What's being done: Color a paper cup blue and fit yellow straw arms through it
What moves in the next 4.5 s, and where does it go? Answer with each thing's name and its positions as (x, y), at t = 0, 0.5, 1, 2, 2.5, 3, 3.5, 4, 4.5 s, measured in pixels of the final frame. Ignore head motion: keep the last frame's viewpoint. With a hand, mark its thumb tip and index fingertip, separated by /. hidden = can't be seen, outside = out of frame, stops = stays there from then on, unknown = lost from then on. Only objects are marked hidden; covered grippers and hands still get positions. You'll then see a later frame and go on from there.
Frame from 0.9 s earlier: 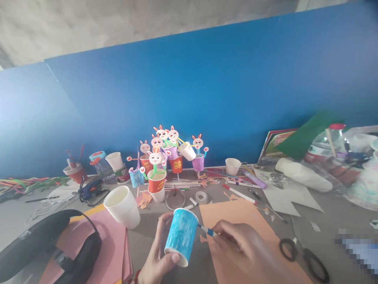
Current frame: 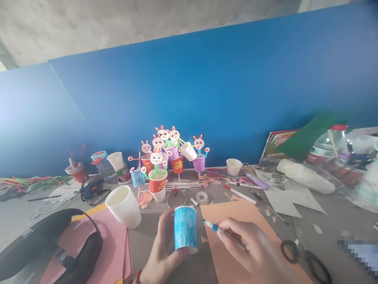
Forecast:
blue-colored paper cup: (185, 229) (190, 236) (189, 236) (191, 244) (191, 245) (192, 250) stops
blue marker: (224, 234) (219, 243) (218, 250) (219, 260) (218, 260) (219, 247) (219, 253) (220, 242) (219, 257)
left hand: (185, 248)/(175, 211) (192, 253)/(179, 215) (188, 253)/(185, 215) (190, 264)/(192, 221) (190, 269)/(187, 219) (189, 276)/(189, 224) (189, 279)/(190, 224) (187, 276)/(187, 221) (187, 275)/(188, 221)
right hand: (217, 231)/(224, 246) (214, 241)/(211, 246) (214, 247)/(217, 262) (216, 250)/(221, 269) (214, 251)/(216, 267) (215, 242)/(216, 256) (215, 242)/(219, 259) (217, 242)/(218, 255) (216, 246)/(217, 260)

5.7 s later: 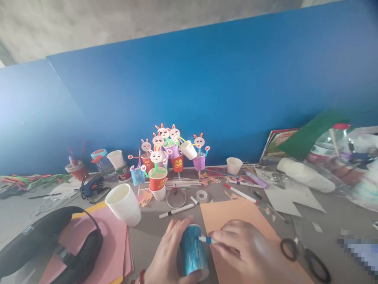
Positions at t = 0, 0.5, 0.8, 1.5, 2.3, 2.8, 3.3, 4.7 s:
blue-colored paper cup: (194, 252) (195, 251) (194, 252) (191, 247) (190, 244) (191, 246) (190, 244) (188, 248)
blue marker: (220, 244) (219, 246) (220, 244) (222, 256) (223, 253) (223, 257) (224, 258) (221, 238)
left hand: (193, 272)/(190, 220) (192, 274)/(190, 221) (193, 274)/(189, 220) (188, 267)/(187, 217) (187, 263)/(186, 216) (187, 263)/(185, 216) (188, 259)/(184, 215) (185, 266)/(182, 217)
right hand: (217, 240)/(216, 251) (216, 242)/(215, 253) (215, 241)/(215, 250) (218, 250)/(224, 269) (219, 249)/(221, 266) (221, 251)/(220, 266) (222, 252)/(218, 264) (214, 236)/(213, 243)

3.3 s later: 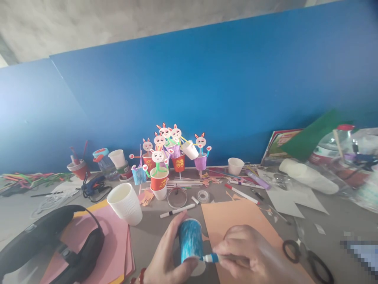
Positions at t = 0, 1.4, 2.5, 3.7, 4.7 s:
blue marker: (225, 259) (222, 239) (222, 238) (221, 247) (226, 243)
left hand: (189, 259)/(185, 215) (186, 266)/(183, 217) (191, 277)/(186, 221) (187, 272)/(186, 221) (176, 255)/(183, 218)
right hand: (223, 253)/(219, 264) (215, 236)/(214, 243) (217, 236)/(216, 245) (215, 244)/(214, 250) (220, 240)/(216, 247)

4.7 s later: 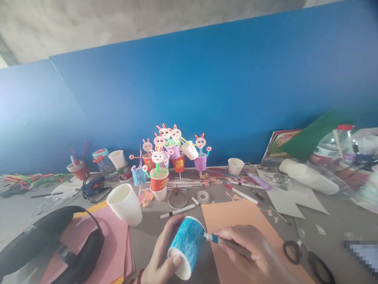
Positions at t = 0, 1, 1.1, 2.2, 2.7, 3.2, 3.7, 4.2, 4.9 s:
blue-colored paper cup: (187, 246) (193, 240) (193, 240) (190, 244) (191, 245) (191, 246) (191, 248) (190, 247) (191, 252)
blue marker: (226, 244) (230, 226) (234, 224) (223, 241) (219, 248) (219, 255) (221, 258) (221, 258) (222, 266)
left hand: (176, 256)/(183, 218) (188, 258)/(183, 214) (188, 258)/(183, 214) (188, 259)/(186, 215) (190, 260)/(187, 216) (189, 264)/(188, 217) (189, 267)/(190, 219) (188, 265)/(190, 218) (187, 274)/(189, 221)
right hand: (221, 241)/(216, 248) (230, 227)/(217, 215) (235, 223)/(222, 210) (218, 238)/(207, 233) (215, 249)/(201, 241) (216, 253)/(203, 252) (215, 256)/(203, 255) (219, 260)/(205, 260) (217, 260)/(206, 262)

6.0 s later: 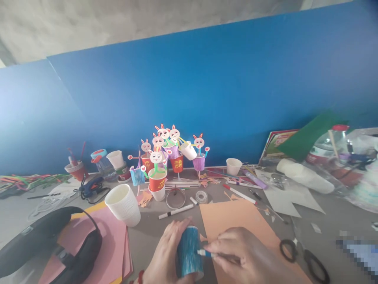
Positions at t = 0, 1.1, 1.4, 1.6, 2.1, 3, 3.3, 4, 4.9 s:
blue-colored paper cup: (190, 252) (191, 231) (195, 229) (195, 231) (200, 248) (202, 244) stops
blue marker: (219, 256) (239, 202) (231, 213) (229, 211) (228, 209) (221, 212) (225, 209) (222, 208) (220, 208)
white marker cap: (194, 200) (194, 200) (194, 200) (194, 200) (194, 200) (196, 199) (205, 182) (213, 187) (213, 198)
left hand: (189, 274)/(189, 223) (187, 241)/(178, 205) (194, 242)/(193, 218) (191, 239)/(198, 226) (197, 262)/(198, 238) (195, 200)/(194, 201) (205, 183)/(205, 180) (216, 185)/(215, 187) (218, 192)/(214, 192)
right hand: (214, 253)/(203, 258) (231, 202)/(227, 206) (221, 210)/(225, 218) (221, 210)/(225, 220) (222, 211)/(224, 217) (218, 213)/(221, 221) (222, 212)/(229, 223) (223, 214)/(228, 225) (221, 209)/(224, 223)

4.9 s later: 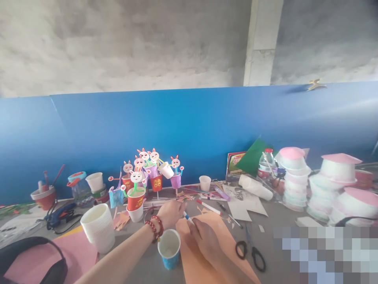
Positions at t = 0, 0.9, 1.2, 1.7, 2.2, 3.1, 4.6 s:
blue-colored paper cup: (169, 248) (169, 248) (169, 248) (169, 248) (167, 245) (165, 243) (157, 236)
orange paper sheet: (211, 250) (211, 250) (211, 250) (211, 250) (211, 250) (211, 250) (224, 241)
right hand: (190, 221)/(193, 234) (190, 221)/(195, 230) (194, 218)/(196, 208) (193, 220)/(191, 217) (189, 221)/(190, 222) (191, 218)/(192, 214) (189, 234)/(189, 239)

